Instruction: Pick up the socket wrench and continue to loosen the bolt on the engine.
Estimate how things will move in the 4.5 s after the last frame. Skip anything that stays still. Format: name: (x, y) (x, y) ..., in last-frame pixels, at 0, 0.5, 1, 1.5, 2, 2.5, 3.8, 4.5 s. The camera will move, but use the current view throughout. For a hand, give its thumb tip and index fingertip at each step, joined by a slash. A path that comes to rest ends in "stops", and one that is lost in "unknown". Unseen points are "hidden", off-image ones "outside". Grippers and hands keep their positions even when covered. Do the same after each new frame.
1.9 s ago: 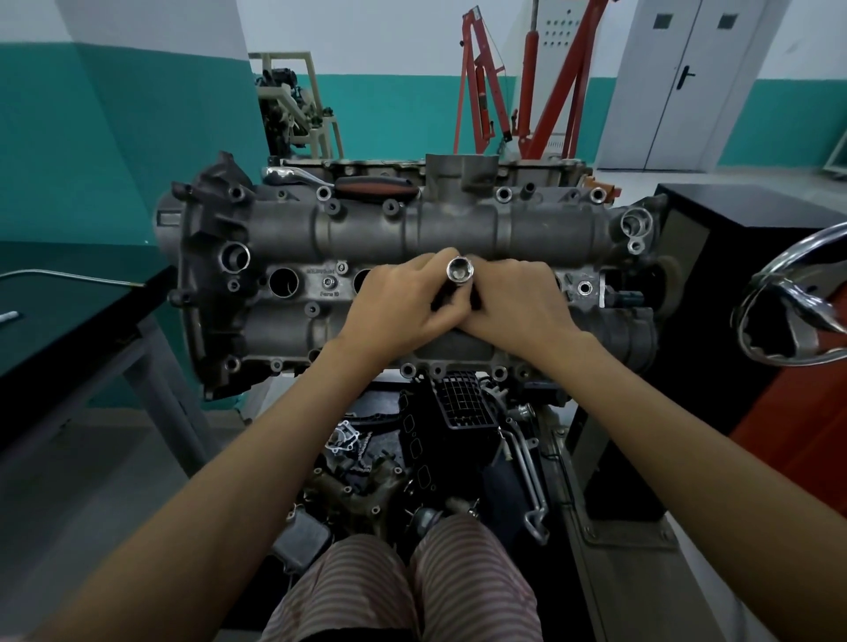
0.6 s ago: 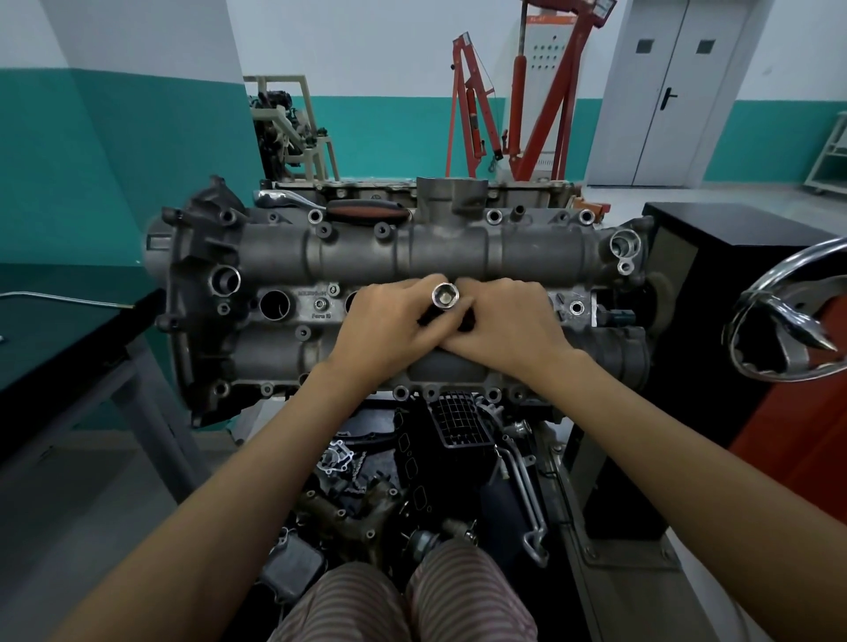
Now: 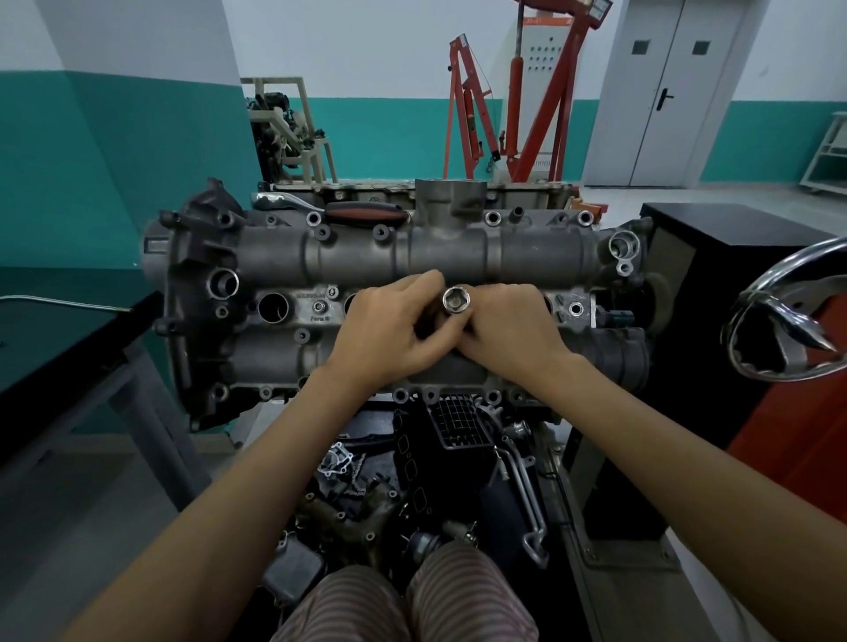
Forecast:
chrome socket wrench extension bar: (455, 300) (449, 296) (451, 290) (450, 290) (449, 295) (443, 289) (451, 292) (442, 291)
right hand: (441, 309)/(467, 320) (438, 306)/(471, 324) (432, 311)/(462, 316) (433, 311)/(460, 303) (436, 313)/(463, 304) (430, 312)/(456, 299) (439, 315)/(458, 306) (431, 309)/(457, 311)

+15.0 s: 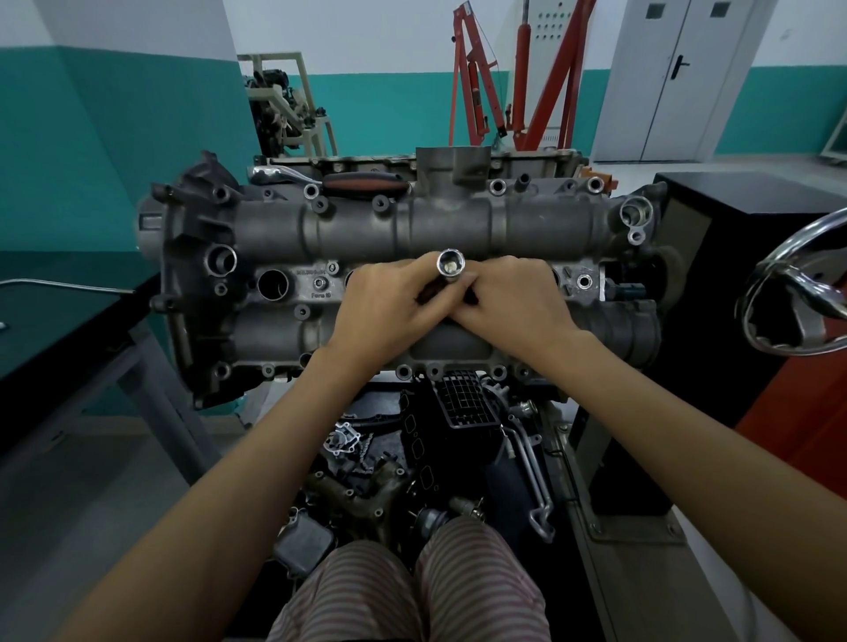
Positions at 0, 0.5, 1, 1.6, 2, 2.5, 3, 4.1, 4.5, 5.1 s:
left hand: (464, 269)/(447, 276) (467, 268)/(441, 283) (462, 266)/(443, 280) (464, 267)/(446, 278) (461, 274)/(432, 283) (462, 271)/(434, 284) (458, 273)/(433, 277) (464, 271)/(433, 281) (459, 273)/(430, 279) (467, 271)/(438, 283)

